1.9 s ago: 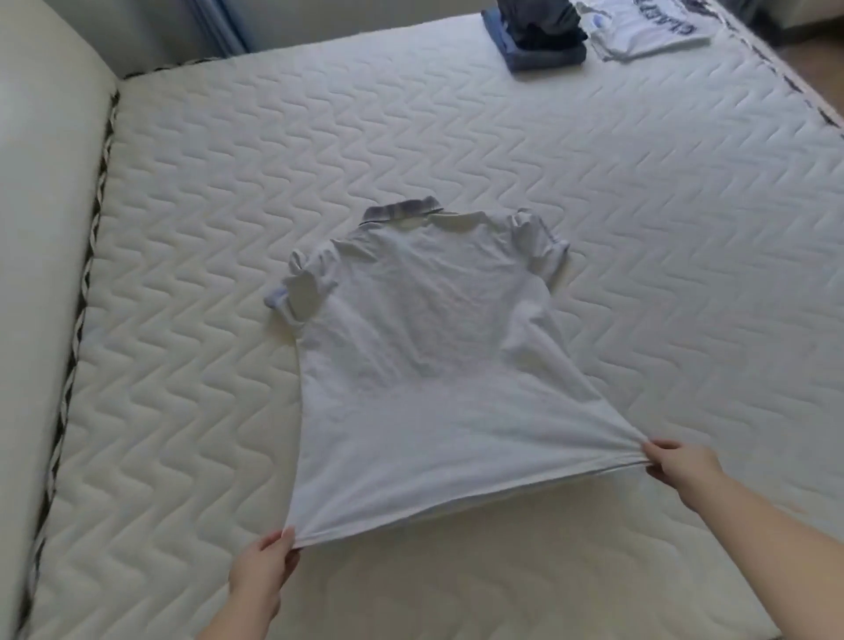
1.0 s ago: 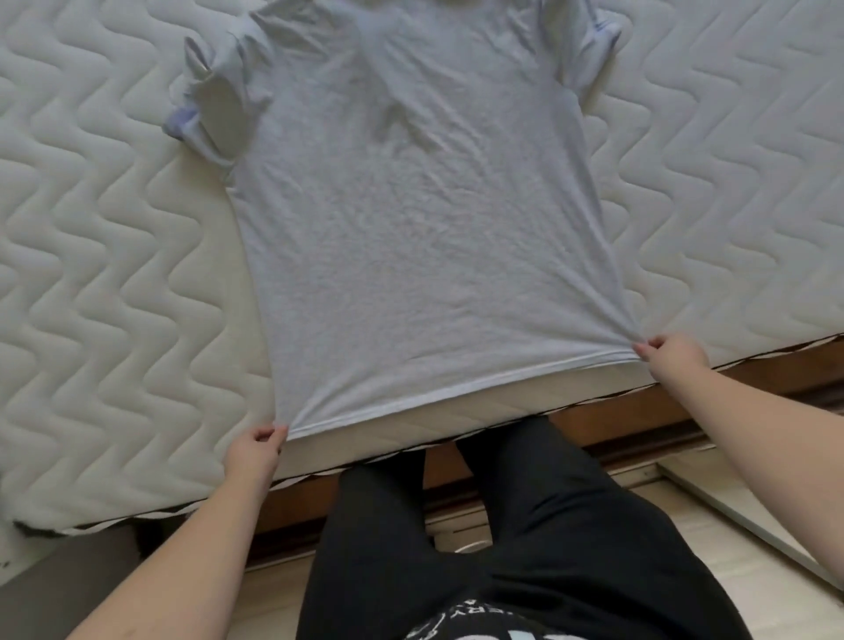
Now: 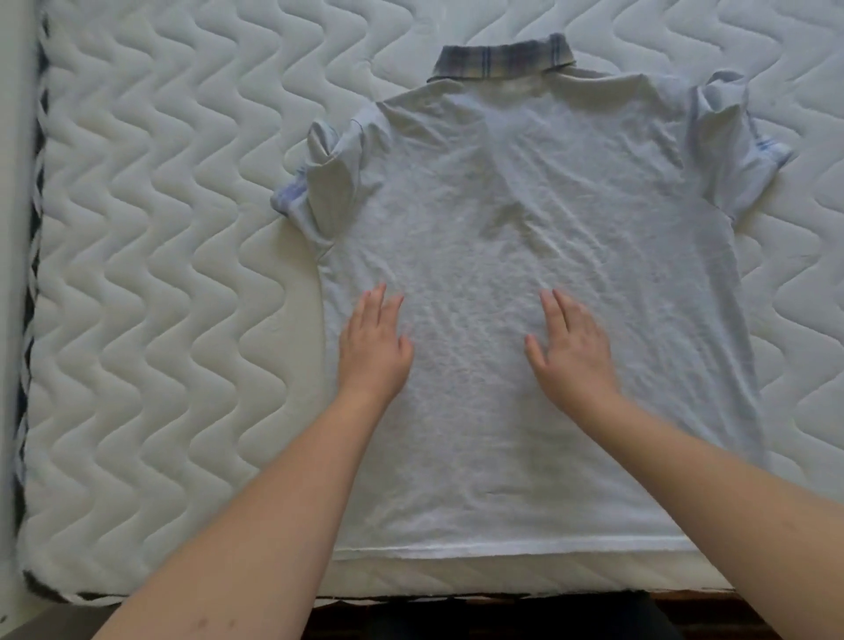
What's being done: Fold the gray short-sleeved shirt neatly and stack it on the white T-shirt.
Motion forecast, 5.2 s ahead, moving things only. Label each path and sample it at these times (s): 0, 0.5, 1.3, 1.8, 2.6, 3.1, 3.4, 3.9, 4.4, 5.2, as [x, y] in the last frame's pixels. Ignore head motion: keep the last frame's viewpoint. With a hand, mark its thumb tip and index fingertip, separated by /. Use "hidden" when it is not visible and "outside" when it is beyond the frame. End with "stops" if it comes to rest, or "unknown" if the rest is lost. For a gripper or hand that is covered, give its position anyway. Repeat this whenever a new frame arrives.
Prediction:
gray polo shirt with plaid collar and cuffs: [530, 303] [527, 303] [509, 279] [495, 267] [467, 245] [475, 249] [483, 248] [465, 240] [479, 248] [476, 240]
left hand: [401, 335]/[395, 292] [394, 246]/[389, 210] [395, 251]/[392, 219] [333, 173]/[345, 128] [272, 191]/[271, 198] [236, 207]/[225, 228] [296, 239]/[292, 246] [292, 246]/[239, 231] [290, 187]/[268, 174] [289, 209]/[288, 202]
right hand: [530, 334]/[549, 291] [421, 215]/[423, 173] [387, 173]/[379, 133] [391, 181]/[377, 138] [393, 175]/[383, 136] stops

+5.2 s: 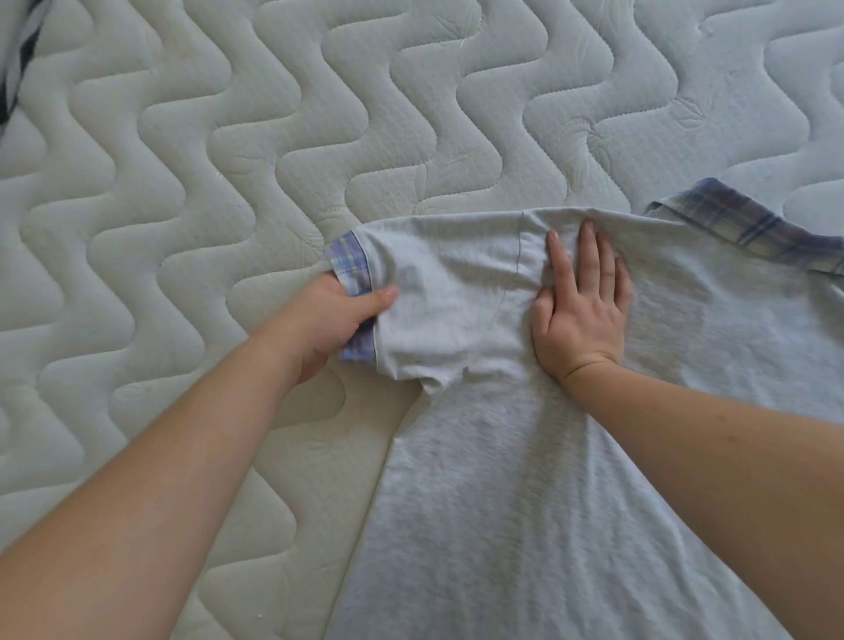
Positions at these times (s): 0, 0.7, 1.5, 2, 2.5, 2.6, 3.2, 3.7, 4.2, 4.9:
gray polo shirt with plaid collar and cuffs: [686, 541] [684, 546] [682, 544] [669, 533] [634, 528] [625, 524] [609, 536] [682, 555] [719, 575] [682, 558]
left hand: [400, 293]/[400, 277] [382, 278]/[377, 242] [371, 290]/[335, 238] [499, 292]/[495, 236] [501, 298]/[501, 239] [505, 297]/[508, 237] outside outside outside outside
right hand: [548, 289]/[557, 230] [548, 288]/[559, 230] [542, 288]/[549, 228] [554, 286]/[576, 228] [543, 286]/[565, 229] [546, 281]/[564, 224] outside outside outside outside

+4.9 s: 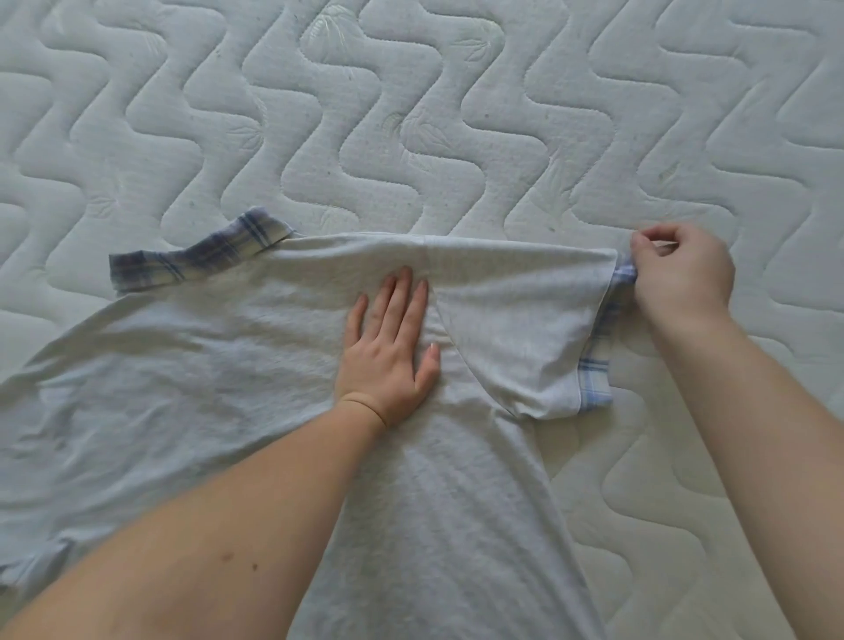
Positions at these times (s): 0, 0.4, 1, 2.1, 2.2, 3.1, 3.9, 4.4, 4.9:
gray polo shirt with plaid collar and cuffs: [303, 561] [296, 566] [296, 564] [297, 550] [297, 544] [305, 564] [246, 569] [243, 558] [254, 587]
left hand: [431, 341]/[417, 280] [430, 341]/[417, 282] [432, 346]/[418, 284] [436, 340]/[420, 273] [437, 335]/[420, 268] [373, 225]/[390, 215] [329, 295]/[325, 291] [321, 261]/[317, 248] [381, 529]/[382, 555]
right hand: [640, 235]/[638, 237] [415, 230]/[427, 210] [424, 258]/[439, 216] [577, 378]/[592, 388] [591, 379]/[618, 382] [492, 448]/[480, 439] [271, 478]/[263, 408] [309, 531]/[289, 466] outside/[490, 622]

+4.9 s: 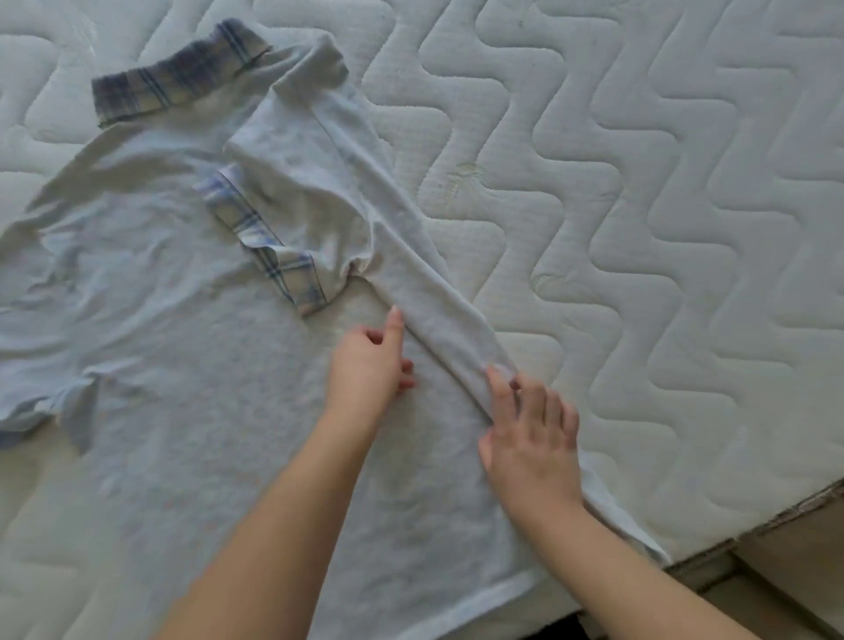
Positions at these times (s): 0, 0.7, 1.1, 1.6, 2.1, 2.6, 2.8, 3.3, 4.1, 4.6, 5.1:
gray polo shirt with plaid collar and cuffs: [283, 363] [287, 379] [282, 381] [275, 379] [281, 398] [288, 382] [288, 381] [282, 379] [276, 369] [282, 363] [282, 380]
left hand: [394, 304]/[397, 340] [411, 349]/[413, 359] [467, 447]/[467, 438] [475, 497]/[476, 490] [515, 545]/[518, 522] [474, 485]/[458, 490] [436, 403]/[427, 402] [496, 511]/[484, 496] [429, 456]/[421, 460] [392, 342]/[389, 350] [352, 279]/[342, 268]
right hand: [496, 429]/[501, 371] [508, 533]/[524, 459] [542, 502]/[555, 459] [575, 505]/[555, 505] [532, 569]/[548, 516] [581, 562]/[582, 566] [572, 565]/[572, 541] [588, 554]/[574, 533] [510, 447]/[525, 421] [470, 338]/[496, 336] [407, 208]/[413, 197]

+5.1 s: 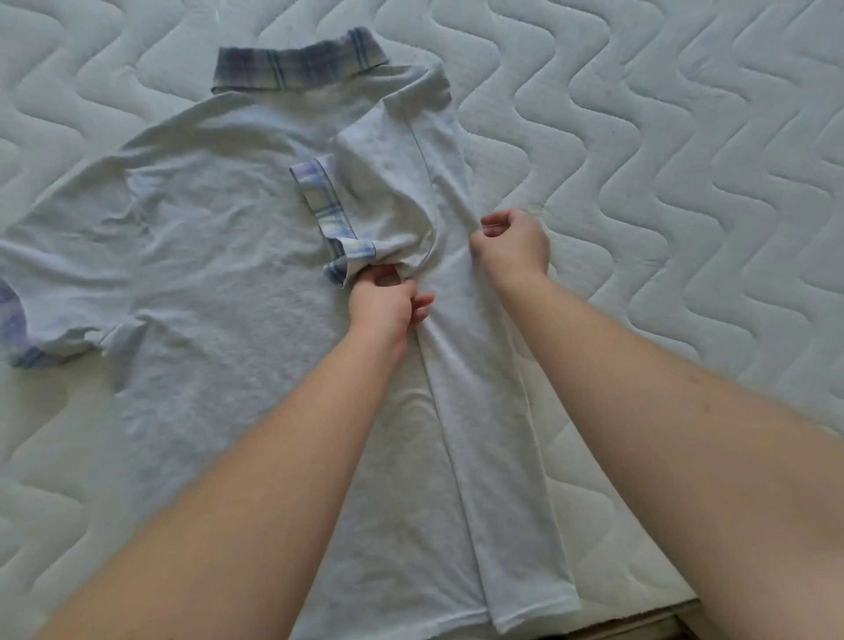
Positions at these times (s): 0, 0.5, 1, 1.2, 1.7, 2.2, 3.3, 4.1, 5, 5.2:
gray polo shirt with plaid collar and cuffs: [323, 363] [316, 353] [312, 347] [316, 343] [319, 341] [312, 346] [316, 341] [321, 347] [298, 364] [298, 364]
left hand: [411, 284]/[402, 272] [321, 193]/[351, 211] [350, 220]/[354, 225] [349, 223]/[355, 227] [348, 223]/[352, 214] [308, 180]/[306, 188] [418, 303]/[414, 258] [419, 310]/[416, 257] [266, 293]/[255, 241] [173, 280]/[141, 234]
right hand: [476, 232]/[482, 223] [442, 155]/[460, 137] [428, 67]/[449, 58] [435, 58]/[445, 52] [405, 170]/[398, 149] [403, 136]/[395, 119] [398, 101]/[426, 115] [427, 248]/[437, 205] [333, 211]/[339, 168] [215, 237]/[214, 191]

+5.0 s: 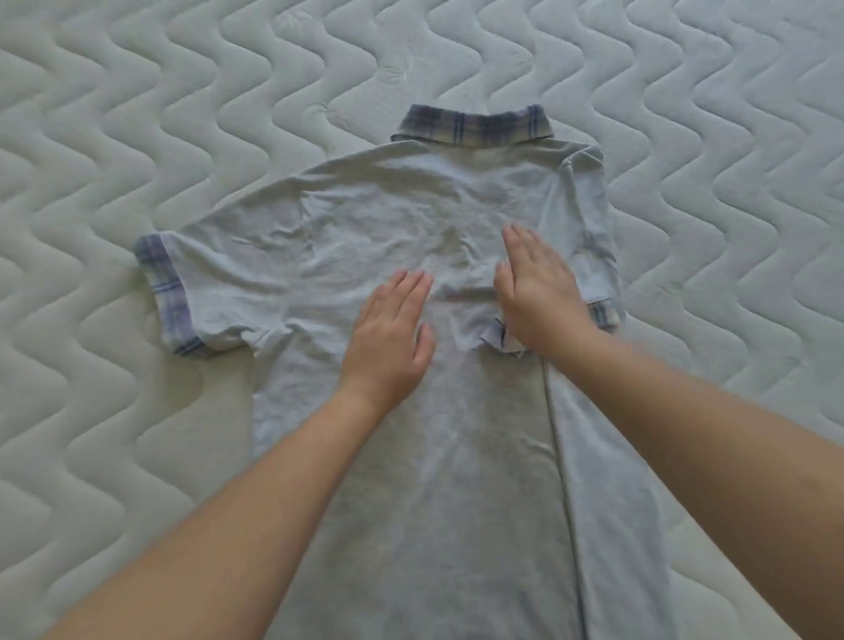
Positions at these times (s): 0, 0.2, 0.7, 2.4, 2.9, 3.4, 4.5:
gray polo shirt with plaid collar and cuffs: [442, 402] [442, 402] [445, 385] [445, 334] [475, 361] [487, 367] [488, 367]
left hand: [421, 324]/[421, 274] [326, 295]/[306, 249] [325, 311]/[314, 268] [395, 129]/[415, 157] [375, 258]/[356, 214] [386, 263]/[383, 222] [381, 254]/[376, 220]
right hand: [502, 259]/[508, 221] [386, 264]/[388, 223] [361, 202]/[369, 161] unknown

